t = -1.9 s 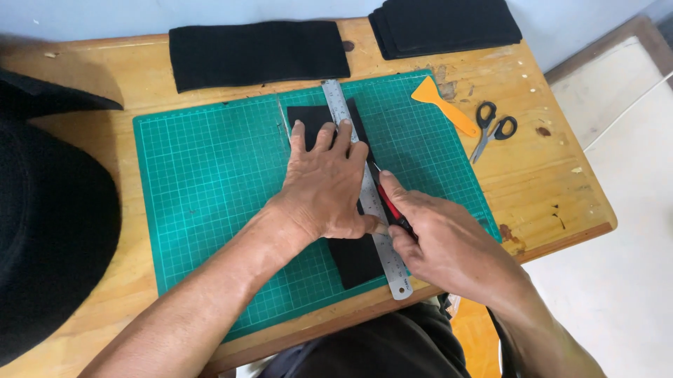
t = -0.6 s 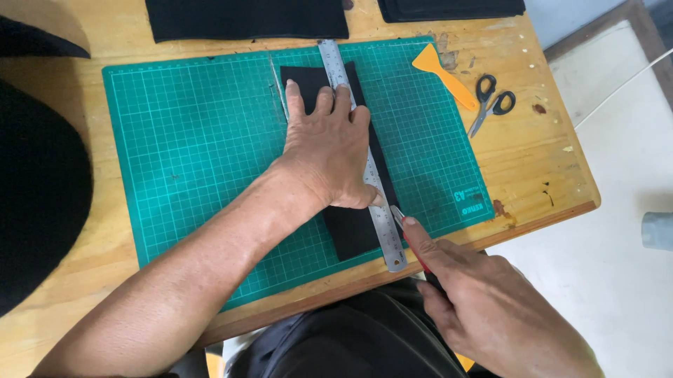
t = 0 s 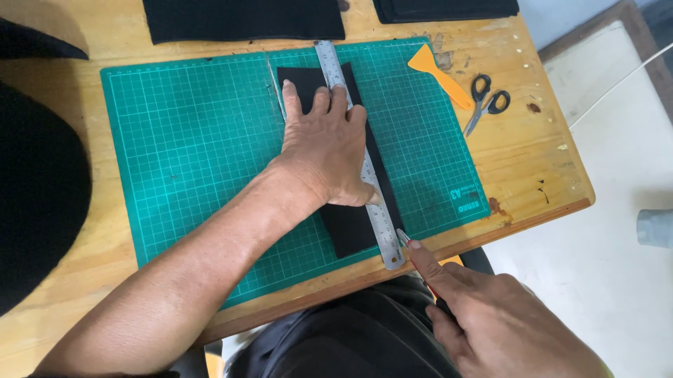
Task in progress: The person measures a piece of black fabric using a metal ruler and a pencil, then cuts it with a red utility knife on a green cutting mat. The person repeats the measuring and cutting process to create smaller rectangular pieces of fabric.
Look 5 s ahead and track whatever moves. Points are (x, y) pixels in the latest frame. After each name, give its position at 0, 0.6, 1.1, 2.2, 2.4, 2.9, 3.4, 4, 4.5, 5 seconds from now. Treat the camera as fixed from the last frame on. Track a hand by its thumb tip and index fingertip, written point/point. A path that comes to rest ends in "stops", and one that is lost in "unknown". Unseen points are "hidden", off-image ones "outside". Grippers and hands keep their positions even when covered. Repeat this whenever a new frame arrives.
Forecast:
red utility knife: (429, 281) (490, 230) (455, 134) (452, 125) (462, 134) stops
metal ruler: (367, 166) (366, 160) (368, 154) (354, 167) (360, 166) (370, 164) (392, 149) (380, 129) (377, 121) (377, 121)
rectangular black fabric piece: (336, 213) (336, 213) (336, 213) (336, 213) (336, 213) (322, 178) (278, 155) (289, 130) (273, 71) (322, 31)
left hand: (382, 203)/(352, 117) (377, 201)/(353, 113) (379, 201)/(348, 122) (353, 210)/(338, 106) (362, 140)/(334, 93) (307, 95)/(297, 78) (281, 61)/(289, 50) (291, 19)/(293, 17) outside (355, 64)/(338, 13)
right hand: (433, 318)/(408, 239) (477, 267)/(477, 183) (455, 155)/(451, 124) (414, 164)/(420, 143) (373, 115)/(377, 98) (325, 96)/(324, 49) (357, 74)/(356, 54) (347, 50)/(344, 48) (365, 12)/(361, 5) (353, 50)/(350, 64)

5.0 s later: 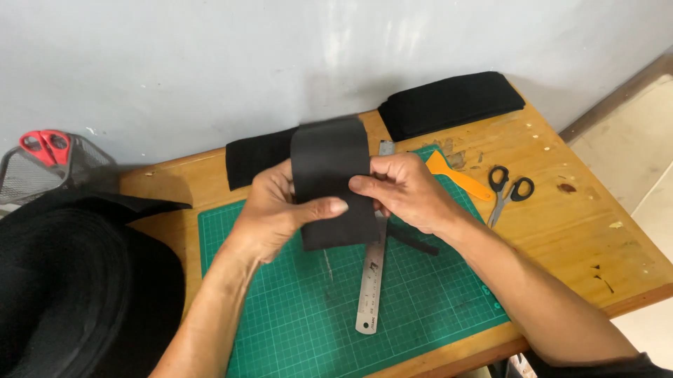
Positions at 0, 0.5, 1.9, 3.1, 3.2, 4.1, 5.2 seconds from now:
metal ruler: (375, 244) (375, 244) (375, 244) (392, 276) (372, 283) (357, 266) (362, 267)
rectangular black fabric piece: (332, 176) (303, 160) (290, 150) (343, 265) (341, 268) (340, 259) (340, 259)
narrow black fabric strip: (400, 235) (400, 235) (400, 235) (400, 235) (400, 235) (415, 183) (426, 196)
left hand: (350, 204)/(337, 169) (325, 177)/(308, 150) (298, 171)/(270, 132) (365, 252)/(349, 240) (374, 238)/(350, 237) (359, 255)/(333, 219) (369, 263)/(330, 187)
right hand: (358, 184)/(359, 192) (357, 174)/(346, 178) (359, 209)/(345, 205) outside/(421, 375) outside (456, 217)/(453, 205) outside/(393, 341)

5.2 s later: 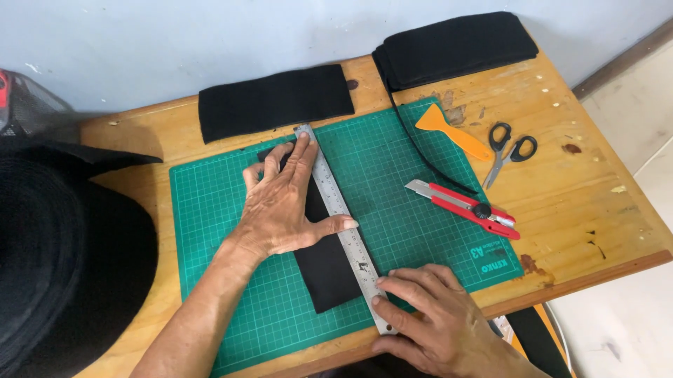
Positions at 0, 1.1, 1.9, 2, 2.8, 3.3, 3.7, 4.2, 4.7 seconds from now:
left hand: (354, 225)/(315, 141) (354, 239)/(317, 144) (357, 238)/(317, 144) (356, 238)/(318, 145) (357, 237)/(318, 145) (357, 237)/(318, 144) (357, 238)/(318, 145) (365, 259)/(316, 169) (367, 261)/(321, 168)
right hand: (367, 345)/(375, 305) (387, 334)/(393, 324) (402, 265)/(387, 277) (401, 268)/(387, 276) (398, 265)/(396, 281) (397, 299)/(399, 287) (380, 336)/(385, 308) (381, 337)/(386, 310) (464, 217)/(468, 194)

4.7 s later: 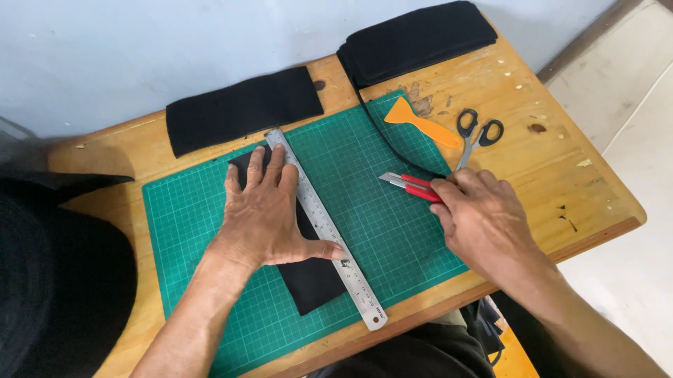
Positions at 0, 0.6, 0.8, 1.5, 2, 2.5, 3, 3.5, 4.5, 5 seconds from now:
red utility knife: (430, 192) (400, 198) (359, 184) (316, 174) (314, 191) (342, 240) (360, 269) (375, 289) (373, 263) (339, 222)
left hand: (344, 259)/(292, 172) (346, 257)/(291, 185) (346, 258)/(292, 185) (345, 255)/(296, 180) (336, 256)/(293, 195) (349, 255)/(293, 188) (348, 258)/(294, 188) (349, 259)/(295, 188) (346, 258)/(291, 191) (348, 257)/(292, 184)
right hand: (435, 206)/(437, 183) (396, 223)/(406, 189) (355, 212)/(352, 160) (323, 202)/(317, 151) (330, 236)/(320, 187) (355, 287)/(337, 226) (380, 324)/(357, 256) (395, 354)/(377, 278) (380, 308)/(368, 233) (346, 255)/(337, 197)

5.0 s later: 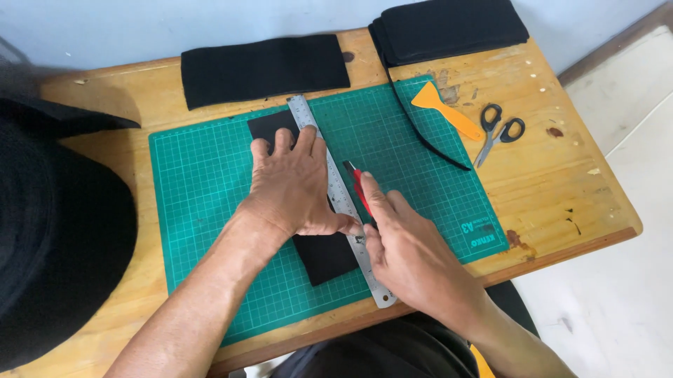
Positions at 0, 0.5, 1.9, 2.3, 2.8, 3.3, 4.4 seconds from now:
red utility knife: (364, 196) (353, 195) (332, 145) (343, 168) (364, 218) (382, 261) (426, 161)
metal ruler: (342, 201) (340, 200) (337, 200) (341, 201) (340, 200) (338, 201) (327, 199)
left hand: (362, 235)/(311, 154) (362, 235)/(313, 158) (333, 224)/(313, 164) (357, 230)/(314, 154) (363, 235)/(313, 158) (359, 237)/(312, 158) (336, 236)/(313, 133)
right hand: (367, 231)/(365, 170) (360, 236)/(356, 174) (345, 192)/(340, 133) (349, 223)/(345, 163) (378, 281)/(366, 213) (409, 339)/(386, 258) (393, 227)/(402, 193)

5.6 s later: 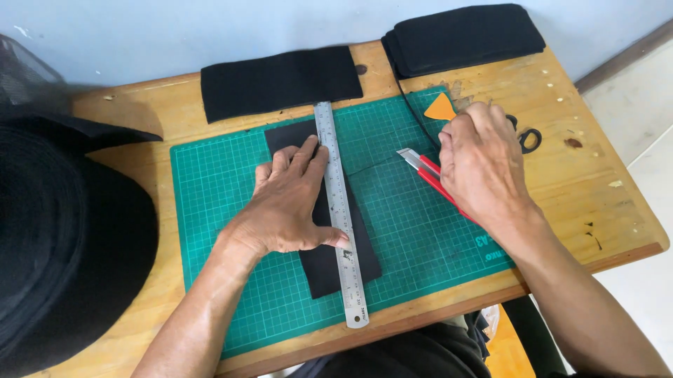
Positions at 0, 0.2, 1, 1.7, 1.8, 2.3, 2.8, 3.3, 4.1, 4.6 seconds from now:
rectangular black fabric piece: (321, 210) (321, 210) (321, 210) (321, 210) (321, 210) (294, 159) (337, 146) (323, 143) (308, 137) (303, 135)
thread-like black fabric sliver: (376, 164) (373, 156) (461, 5) (489, 117) (494, 137) (494, 137) (494, 137) (494, 137) hidden hidden
left hand: (348, 249)/(325, 145) (347, 249)/(324, 146) (348, 251)/(325, 149) (320, 186)/(257, 118) (312, 184)/(254, 119) (269, 116)/(257, 85) (351, 172)/(338, 145) (332, 144)/(317, 126) (315, 143)/(300, 119) (312, 143)/(298, 120)
right hand: (449, 132)/(455, 137) (443, 112)/(443, 119) (537, 16)/(550, 34) (484, 153)/(497, 133) (435, 186)/(441, 171) (349, 191)/(355, 173) (367, 141)/(357, 141) (524, 139)/(524, 140) (612, 243)/(625, 253) (468, 169)/(462, 149)

